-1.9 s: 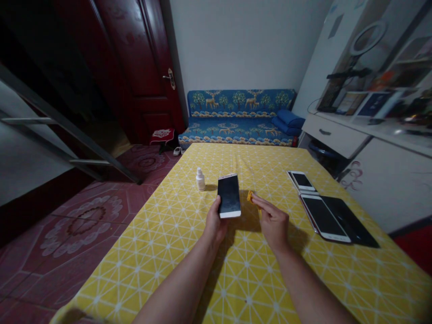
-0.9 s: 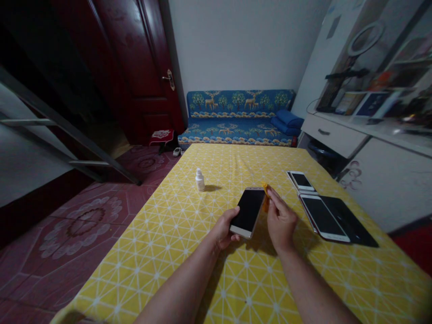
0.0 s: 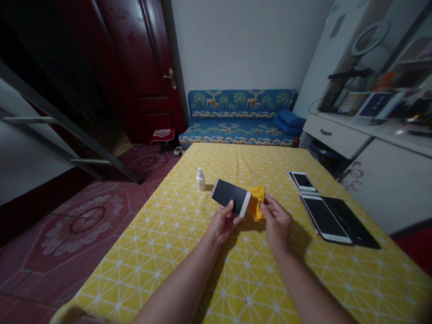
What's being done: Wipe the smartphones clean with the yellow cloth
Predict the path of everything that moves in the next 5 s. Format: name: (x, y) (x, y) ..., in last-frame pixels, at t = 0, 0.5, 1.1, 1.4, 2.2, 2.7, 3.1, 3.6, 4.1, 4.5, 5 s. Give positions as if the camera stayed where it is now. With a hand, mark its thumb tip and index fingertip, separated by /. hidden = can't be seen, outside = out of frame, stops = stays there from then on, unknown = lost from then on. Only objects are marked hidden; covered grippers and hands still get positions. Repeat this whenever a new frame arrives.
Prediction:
gold-edged smartphone: (231, 197) (230, 199) (225, 197) (231, 199) (227, 198) (229, 198) (246, 205) (248, 231) (246, 215) (245, 213) (236, 203)
yellow cloth: (257, 202) (251, 206) (245, 205) (255, 197) (254, 199) (258, 204) (268, 200) (263, 204) (271, 197) (261, 196) (244, 200)
left hand: (235, 201)/(236, 203) (236, 203)/(236, 203) (237, 201)/(233, 199) (243, 205)/(241, 203) (241, 204)/(240, 200) (245, 206)/(245, 203) (250, 215)/(253, 215) (243, 215)/(245, 221) (241, 212)/(243, 214) (241, 211)/(242, 211) (232, 204)/(235, 204)
right hand: (261, 203)/(262, 194) (253, 208)/(249, 196) (256, 215)/(243, 206) (265, 208)/(251, 197) (255, 205)/(250, 197) (252, 204)/(253, 194) (263, 201)/(262, 190) (262, 208)/(256, 199) (273, 195)/(271, 184) (261, 201)/(255, 191) (250, 210)/(242, 201)

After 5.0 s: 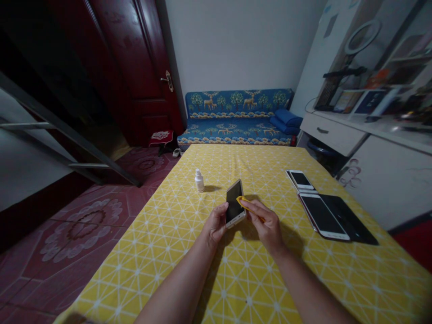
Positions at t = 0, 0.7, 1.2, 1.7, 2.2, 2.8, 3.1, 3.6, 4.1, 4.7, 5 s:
gold-edged smartphone: (235, 203) (238, 207) (248, 222) (251, 227) (247, 220) (240, 206) (233, 200) (231, 199) (232, 199) (229, 197) (224, 194)
yellow cloth: (242, 201) (246, 201) (269, 197) (269, 197) (268, 196) (250, 201) (250, 202) (246, 199) (248, 198) (253, 198) (243, 206)
left hand: (231, 204)/(233, 205) (234, 207)/(236, 207) (243, 218)/(250, 217) (244, 223)/(252, 224) (242, 217)/(245, 218) (233, 206)/(236, 206) (229, 202)/(230, 200) (228, 204)/(228, 203) (230, 203)/(227, 206) (232, 202)/(225, 198) (229, 200)/(221, 197)
right hand: (249, 210)/(240, 201) (253, 211)/(245, 201) (267, 201)/(265, 190) unknown

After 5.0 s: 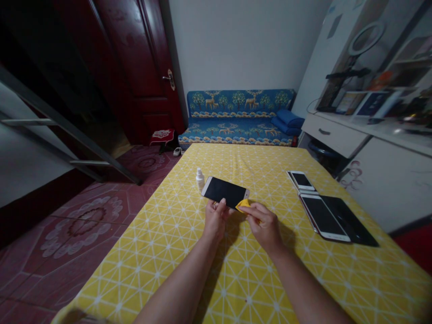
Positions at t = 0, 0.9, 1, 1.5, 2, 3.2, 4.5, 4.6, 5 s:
gold-edged smartphone: (225, 193) (247, 199) (249, 207) (249, 214) (247, 213) (237, 203) (243, 209) (246, 215) (248, 218)
yellow cloth: (244, 205) (274, 206) (275, 206) (269, 199) (266, 200) (235, 223) (235, 222) (238, 216) (264, 203)
left hand: (230, 199)/(222, 196) (233, 207)/(242, 202) (228, 200)/(242, 202) (241, 208)/(243, 216) (240, 206)/(242, 213) (227, 201)/(226, 204) (216, 195)/(240, 210) (220, 197)/(240, 211) (243, 209)/(245, 217)
right hand: (250, 213)/(239, 207) (272, 201)/(268, 196) (274, 202)/(269, 197) (267, 201)/(262, 193) (265, 200)/(260, 192) (236, 227)/(227, 224) (237, 224)/(228, 222) (242, 218)/(233, 214) (263, 201)/(260, 195)

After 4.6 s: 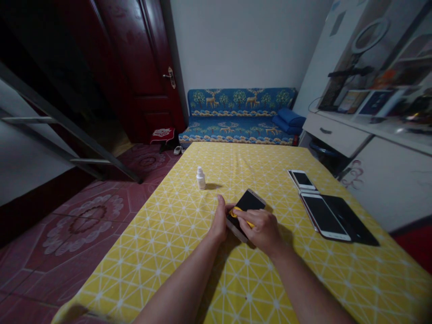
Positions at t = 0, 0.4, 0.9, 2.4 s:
gold-edged smartphone: (246, 213) (249, 217) (235, 195) (283, 203)
yellow cloth: (238, 214) (265, 201) (256, 211) (261, 220)
left hand: (220, 195)/(241, 210) (244, 207)/(246, 215) (231, 197)/(234, 197) (247, 208)/(252, 201)
right hand: (242, 216)/(233, 212) (264, 200)/(260, 194) (259, 200)/(252, 197) (278, 210)/(291, 204)

